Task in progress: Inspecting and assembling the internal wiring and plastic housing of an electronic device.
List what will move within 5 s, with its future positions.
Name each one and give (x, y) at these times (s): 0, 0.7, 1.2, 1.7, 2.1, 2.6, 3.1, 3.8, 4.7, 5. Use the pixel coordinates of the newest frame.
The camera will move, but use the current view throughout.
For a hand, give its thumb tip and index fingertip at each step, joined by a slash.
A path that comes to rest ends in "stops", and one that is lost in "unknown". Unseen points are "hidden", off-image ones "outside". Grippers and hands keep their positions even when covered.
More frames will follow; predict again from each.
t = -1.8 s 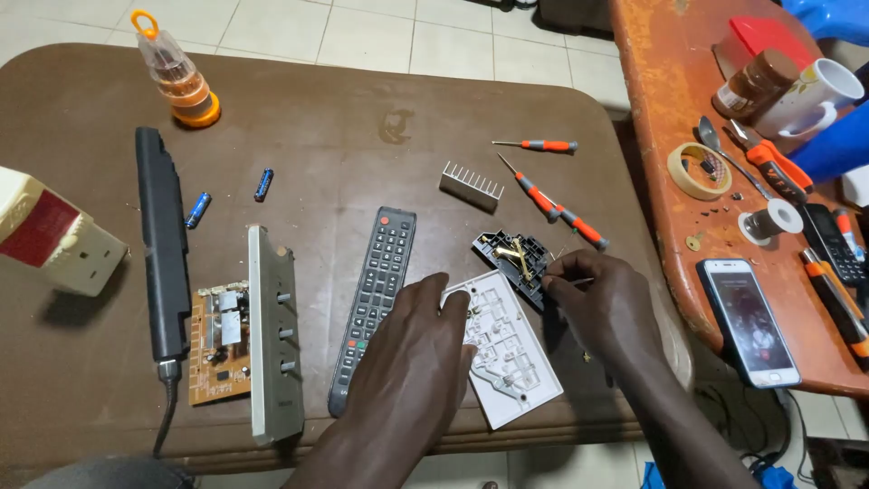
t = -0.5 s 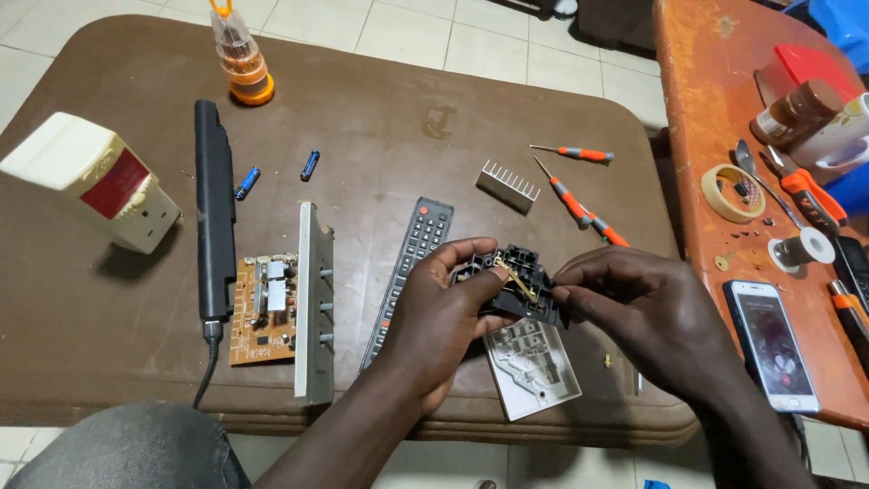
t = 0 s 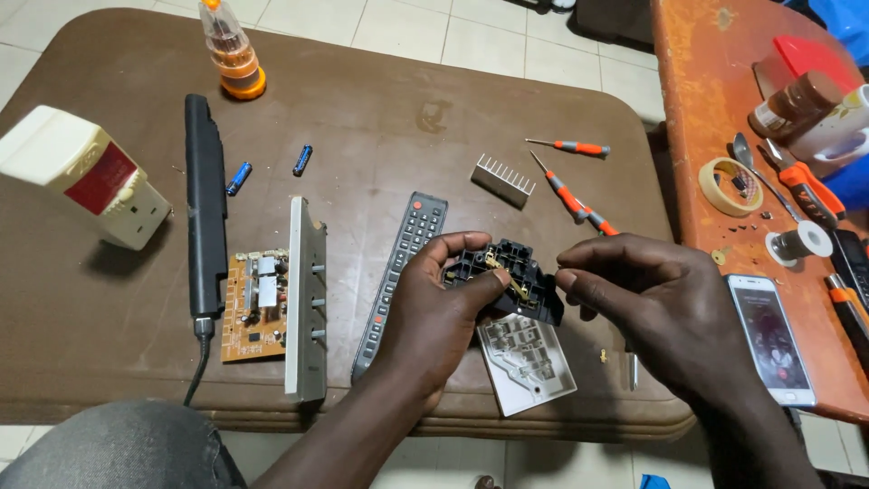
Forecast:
black plastic socket module with brass contacts: (508, 278) (513, 286) (517, 291) (516, 291) (515, 294) (516, 297) (486, 267) (493, 269) (508, 296) (508, 295)
small brass terminal piece: (554, 274) (554, 273) (554, 272) (545, 271) (544, 277) (561, 271) (578, 265) hidden hidden hidden
left hand: (506, 274)/(492, 238) (514, 280)/(504, 251) (514, 286)/(507, 254) (512, 285)/(505, 255) (512, 289)/(509, 258) (518, 293)/(512, 259) (482, 263)/(471, 233) (488, 263)/(475, 229) (511, 293)/(506, 262) (511, 292)/(503, 263)
right hand: (562, 279)/(560, 267) (545, 277)/(540, 280) (563, 270)/(560, 276) (554, 280)/(551, 274) (553, 285)/(547, 280) (548, 287)/(541, 289) (589, 274)/(585, 275) (569, 281)/(560, 268) (538, 292)/(528, 283) (542, 289)/(530, 279)

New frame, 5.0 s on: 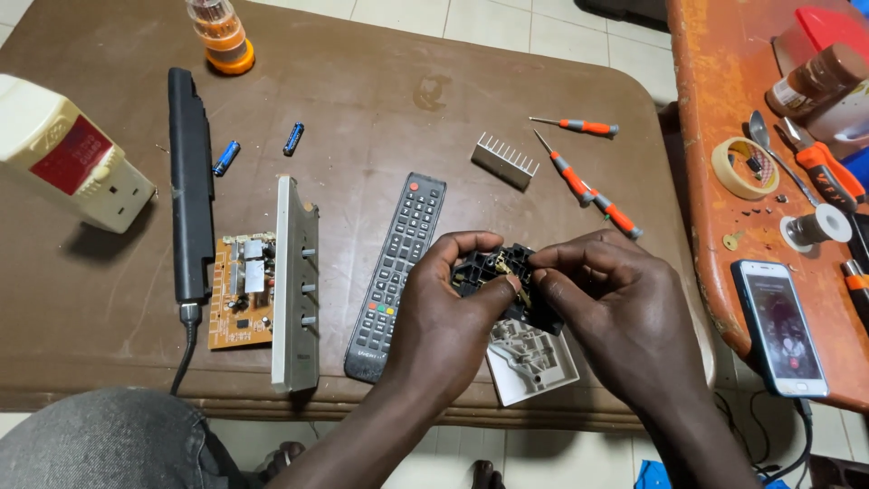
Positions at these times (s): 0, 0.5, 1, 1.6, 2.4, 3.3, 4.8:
right hand: (545, 275)/(532, 265) (535, 273)/(534, 264) (534, 275)/(531, 268) (546, 264)/(538, 257) (530, 271)/(525, 258) (534, 273)/(528, 262) (545, 278)/(538, 284)

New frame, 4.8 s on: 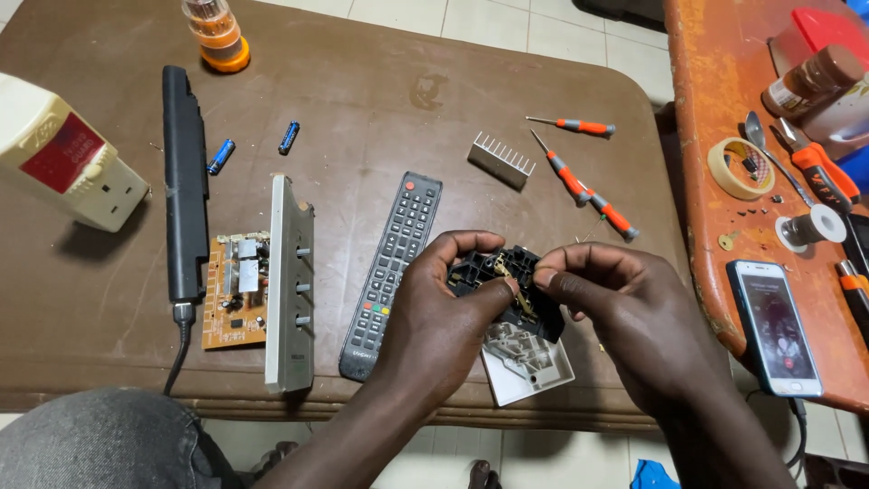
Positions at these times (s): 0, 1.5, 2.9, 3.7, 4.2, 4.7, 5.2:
black plastic socket module with brass contacts: (509, 284) (493, 273) hidden (490, 258) (490, 263) (504, 272) (512, 268)
small brass terminal piece: hidden hidden (529, 247) hidden hidden (561, 248) (558, 256)
left hand: (508, 282)/(505, 247) (499, 269)/(493, 240) (503, 273)/(531, 239) (498, 264)/(493, 223) (497, 273)/(496, 231) (502, 265)/(492, 235) (510, 262)/(496, 230)
right hand: (541, 278)/(535, 283) (524, 276)/(521, 267) (543, 258)/(530, 259) (519, 258)/(517, 257) (526, 261)/(534, 267) (571, 244)/(576, 255) (580, 248)/(561, 245)

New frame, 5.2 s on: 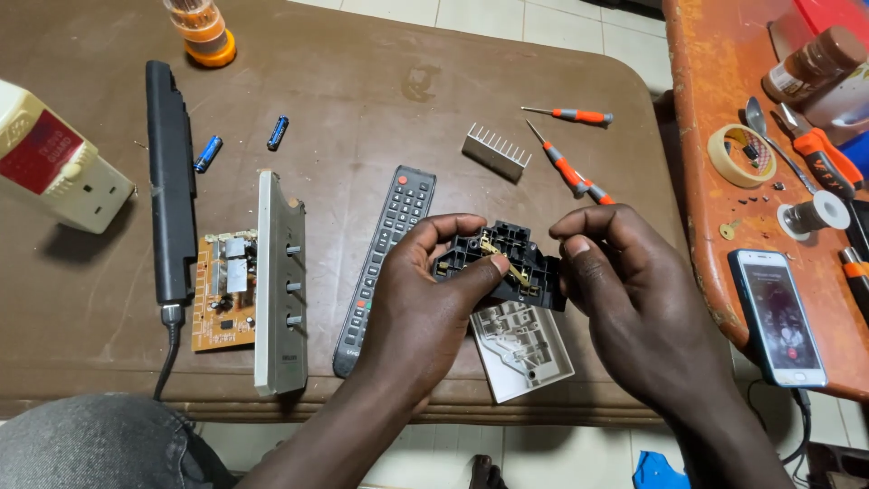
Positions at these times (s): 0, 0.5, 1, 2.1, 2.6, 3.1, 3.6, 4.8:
black plastic socket module with brass contacts: (505, 264) (517, 277) (525, 310) (456, 238) (444, 219) (445, 220) (449, 228) (496, 269)
small brass terminal piece: (552, 250) (548, 258) hidden hidden hidden (562, 316) stops
small brass terminal piece: hidden hidden hidden hidden hidden (602, 337) hidden (572, 283)
left hand: (503, 258)/(488, 225) (493, 241)/(501, 236) (506, 267)/(523, 264) (428, 199)/(437, 200) (411, 187)/(417, 181) (413, 187)/(419, 182) (417, 192)/(423, 187) (483, 243)/(479, 225)
right hand: (575, 241)/(555, 239) (558, 256)/(547, 252) (554, 282)/(556, 278) (540, 304)/(538, 297) (578, 298)/(570, 304) (621, 304)/(607, 311) (611, 335)/(606, 352) (580, 289)/(583, 280)

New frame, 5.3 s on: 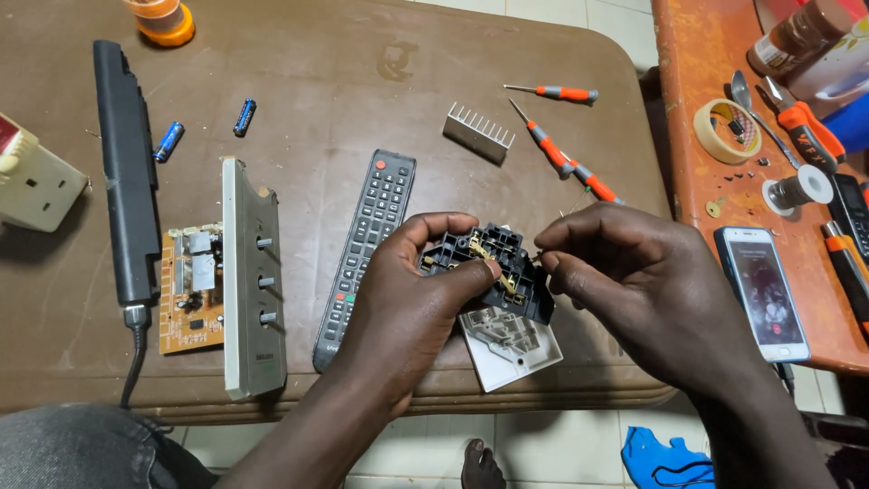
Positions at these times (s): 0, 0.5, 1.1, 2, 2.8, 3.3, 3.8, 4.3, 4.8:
black plastic socket module with brass contacts: (496, 269) (498, 267) (505, 270) (511, 261) (486, 259) (484, 258) (483, 264) (492, 274) (490, 274)
small brass terminal piece: (539, 257) (544, 259) (571, 241) (576, 244) (533, 260) (529, 255) (533, 254) (547, 254) (540, 257)
left hand: (495, 264)/(481, 228) (495, 268)/(485, 224) (470, 220)/(492, 216) (466, 243)/(465, 216) (461, 241)/(446, 243) (483, 254)/(491, 223) (488, 254)/(475, 223) (493, 259)/(479, 220) (496, 264)/(480, 218)
right hand: (551, 262)/(539, 253) (558, 258)/(546, 261) (582, 245)/(577, 241) (586, 254)/(568, 232) (543, 268)/(532, 272) (537, 264)/(524, 266) (543, 263)/(532, 268) (561, 262)/(542, 261) (555, 259)/(545, 265)

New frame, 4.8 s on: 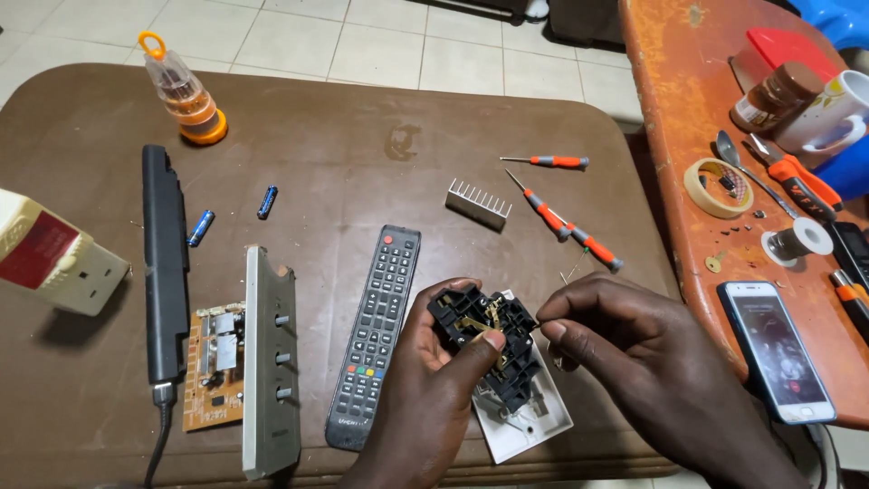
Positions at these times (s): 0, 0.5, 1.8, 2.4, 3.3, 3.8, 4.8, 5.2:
black plastic socket module with brass contacts: (492, 342) (488, 329) (486, 340) (482, 333) (478, 334) (474, 331) (474, 327) (470, 325)
small brass terminal piece: (536, 326) (538, 318) (529, 332) (531, 319) (530, 326) (534, 319) (543, 303) (518, 316)
left hand: (496, 333)/(480, 287) (493, 324)/(472, 276) (490, 332)/(469, 306) (487, 324)/(457, 284) (482, 328)/(458, 283) (481, 320)/(465, 293) (476, 317)/(424, 280) (473, 314)/(458, 282)
right hand: (551, 328)/(542, 333) (555, 322)/(548, 318) (545, 337)/(533, 338) (547, 327)/(534, 313) (541, 331)/(533, 317) (519, 336)/(510, 324) (549, 311)/(536, 284) (531, 320)/(531, 313)

